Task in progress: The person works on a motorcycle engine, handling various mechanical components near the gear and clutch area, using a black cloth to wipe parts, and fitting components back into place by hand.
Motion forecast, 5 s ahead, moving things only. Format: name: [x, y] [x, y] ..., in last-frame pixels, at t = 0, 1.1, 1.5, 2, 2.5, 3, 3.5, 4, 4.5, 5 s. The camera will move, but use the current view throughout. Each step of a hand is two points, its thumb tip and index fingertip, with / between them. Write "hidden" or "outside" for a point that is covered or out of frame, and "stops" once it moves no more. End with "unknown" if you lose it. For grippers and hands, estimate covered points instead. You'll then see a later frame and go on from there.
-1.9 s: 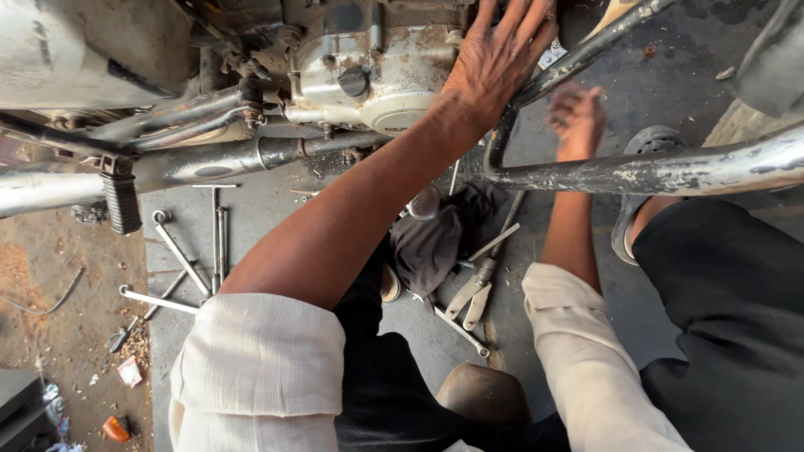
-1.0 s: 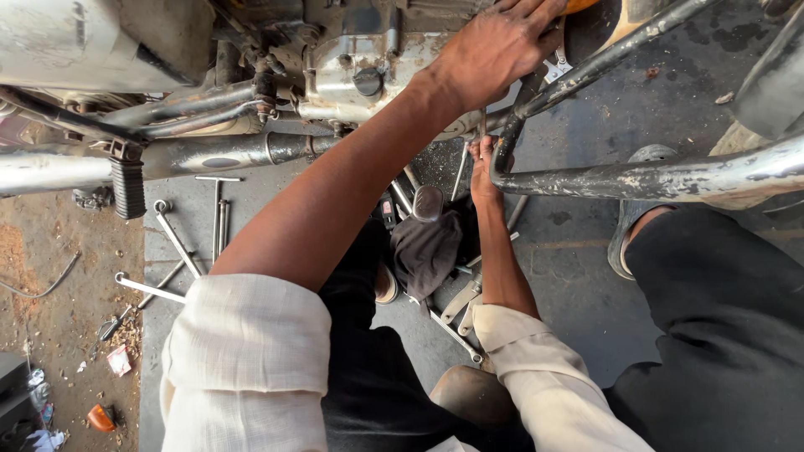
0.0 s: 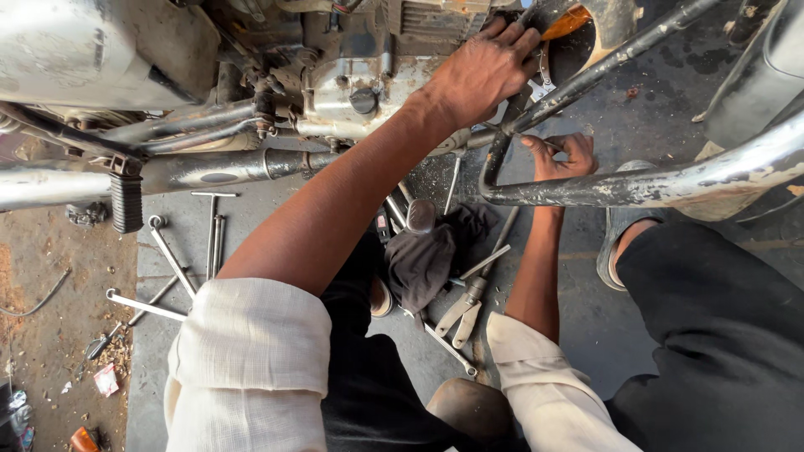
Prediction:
small silver ring spanner: [543, 144] [550, 144] [543, 133] [553, 127] [548, 133] [548, 133] [514, 139] [519, 144] hidden hidden
left hand: [493, 77]/[527, 54] [499, 70]/[526, 56] [493, 70]/[542, 43] [496, 109]/[549, 46] [503, 96]/[543, 49] [498, 100]/[537, 56] [494, 103]/[530, 59] [501, 96]/[542, 54] [494, 101]/[532, 57] [516, 99]/[545, 60]
right hand: [519, 135]/[545, 149] [530, 133]/[554, 147] [527, 127]/[548, 136] [534, 119]/[549, 125] [649, 50]/[643, 52] [564, 89]/[563, 98] [519, 121]/[512, 124] [599, 66]/[588, 88] [645, 79]/[627, 95] [540, 100]/[532, 109]

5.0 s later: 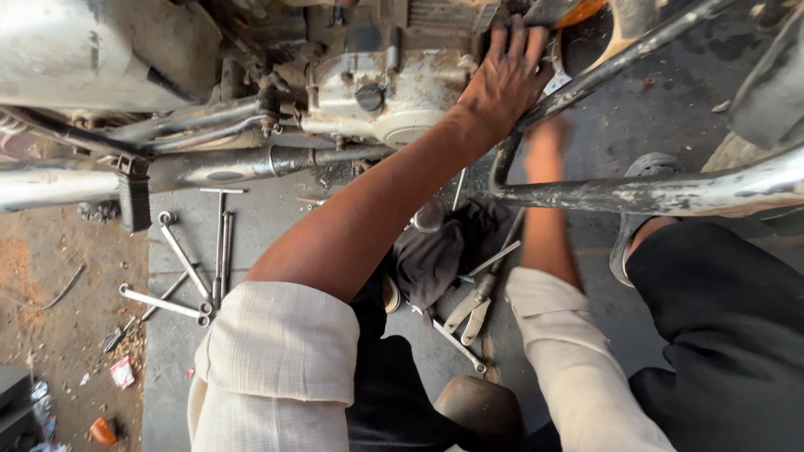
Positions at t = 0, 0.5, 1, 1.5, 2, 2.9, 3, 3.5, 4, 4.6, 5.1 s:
small silver ring spanner: hidden hidden hidden [485, 140] [486, 143] [555, 135] [564, 128] [569, 119] [540, 153] [553, 143] [563, 133]
left hand: [522, 93]/[551, 53] [505, 99]/[551, 60] [511, 94]/[546, 51] [499, 73]/[543, 44] [501, 119]/[551, 51] [506, 75]/[563, 36] [503, 74]/[569, 34] [492, 123]/[564, 52] [503, 100]/[552, 51] [502, 109]/[559, 50] [500, 109]/[558, 52]
right hand: [545, 94]/[537, 104] [522, 128]/[519, 140] [546, 107]/[539, 117] [490, 144]/[485, 148] [488, 151]/[494, 153] [536, 128]/[561, 134] [539, 126]/[573, 130] [546, 117]/[579, 119] [522, 163]/[531, 150] [550, 153]/[558, 142] [560, 140]/[571, 130]

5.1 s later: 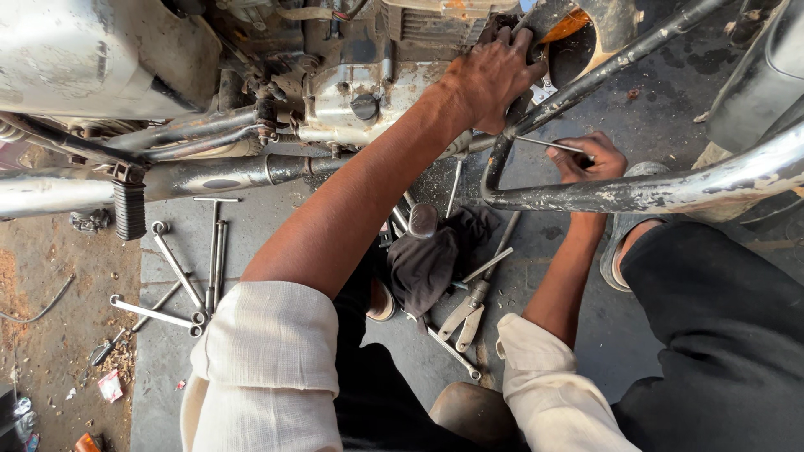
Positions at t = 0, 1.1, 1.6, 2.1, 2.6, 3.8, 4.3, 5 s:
small silver ring spanner: [548, 144] [532, 127] [538, 130] [545, 131] [545, 131] [530, 134] [531, 135] [531, 143]
left hand: [487, 120]/[542, 66] [495, 103]/[541, 61] [488, 102]/[527, 65] [495, 97]/[527, 67] [496, 93]/[522, 65] [494, 96]/[534, 65] [504, 100]/[537, 71] [509, 98]/[531, 69]
right hand: [546, 150]/[556, 141] [533, 129]/[545, 126] [566, 124]/[560, 123] [582, 75]/[609, 53] [634, 41]/[618, 50] [551, 101]/[554, 101] [555, 99]/[556, 101] [563, 104]/[570, 106]

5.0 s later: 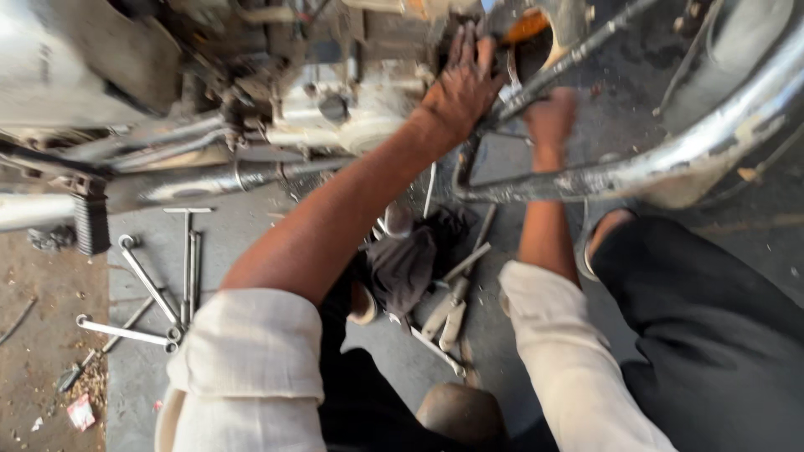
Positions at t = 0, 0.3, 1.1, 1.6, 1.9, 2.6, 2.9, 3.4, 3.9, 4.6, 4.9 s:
small silver ring spanner: [507, 136] [507, 136] [507, 136] [507, 136] [507, 136] [507, 136] [507, 136] [508, 137] [509, 139] [500, 154] [498, 155]
left hand: [484, 96]/[505, 67] [478, 92]/[509, 64] [491, 83]/[513, 62] [489, 86]/[514, 55] [479, 91]/[506, 70] [494, 71]/[510, 63] [494, 74]/[513, 62] [490, 74]/[519, 57] [497, 81]/[520, 54] [461, 68]/[482, 46] [410, 95]/[456, 70]
right hand: [538, 102]/[545, 104] [586, 65]/[594, 62] [560, 73]/[576, 74] [555, 80]/[570, 77] [558, 78]/[568, 77] [535, 91]/[547, 99] [574, 86]/[575, 91] [539, 91]/[541, 97] [508, 130]/[502, 140] [486, 141]/[498, 146] [486, 138]/[498, 148]

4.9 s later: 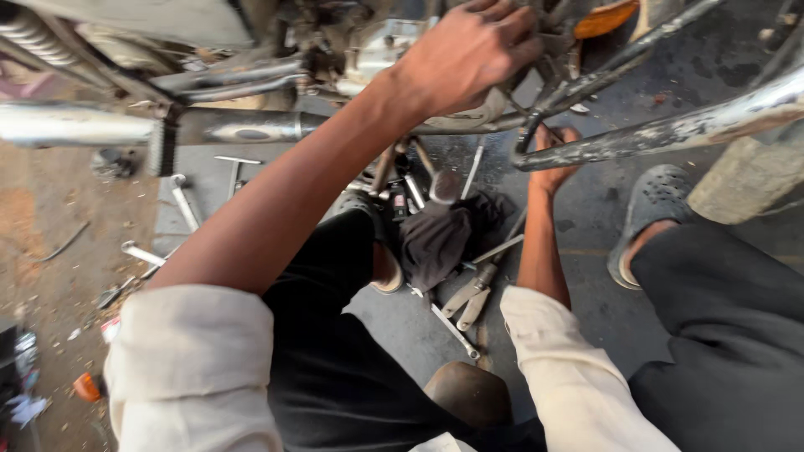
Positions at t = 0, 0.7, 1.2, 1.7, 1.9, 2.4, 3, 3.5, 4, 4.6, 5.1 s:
small silver ring spanner: [553, 136] [573, 139] [502, 213] [530, 217] stops
black cloth: [447, 235] [447, 235] [447, 235] [413, 236] [406, 230] [432, 185] [453, 177] [495, 229] [433, 127] outside outside
left hand: [483, 55]/[535, 34] [285, 115]/[295, 108] [322, 133]/[325, 126] [391, 248]/[399, 204] [395, 215]/[412, 153] [467, 285]/[420, 160] [484, 283]/[469, 158] [501, 225]/[527, 130] [366, 103]/[466, 46] outside outside
right hand: [538, 123]/[548, 135] [553, 125]/[559, 127] [467, 216]/[494, 201] [409, 218]/[409, 209] [395, 221]/[397, 187] [445, 176]/[459, 148] [465, 175]/[446, 135] [523, 158]/[503, 138] [409, 218]/[468, 75] [86, 427]/[70, 402] outside

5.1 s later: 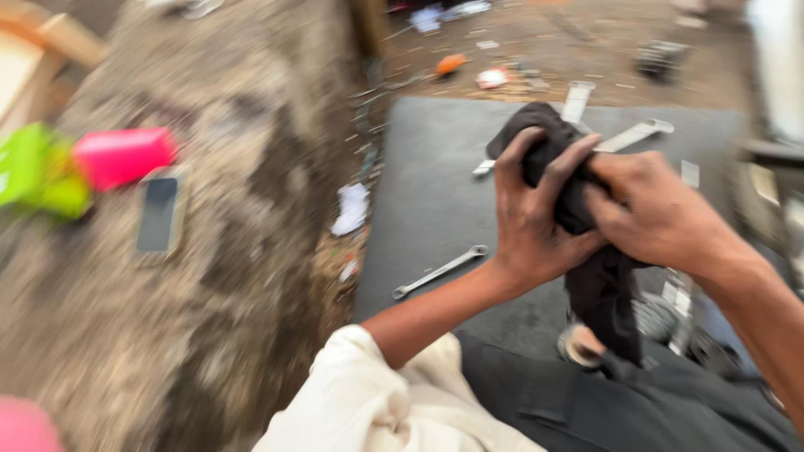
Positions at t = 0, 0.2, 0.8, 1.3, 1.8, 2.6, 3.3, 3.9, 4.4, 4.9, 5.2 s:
black cloth: [572, 207] [518, 183] [435, 175] [538, 100] [603, 236] outside [729, 410] stops
left hand: [614, 223]/[583, 148] [550, 203]/[512, 137] [376, 169]/[411, 133] [547, 312]/[508, 204] [632, 169]/[652, 159] outside outside outside outside outside outside
right hand: [589, 195]/[584, 189] [533, 177]/[532, 173] [408, 250]/[382, 197] [531, 74]/[521, 75] [618, 228]/[627, 212] outside outside outside outside outside outside

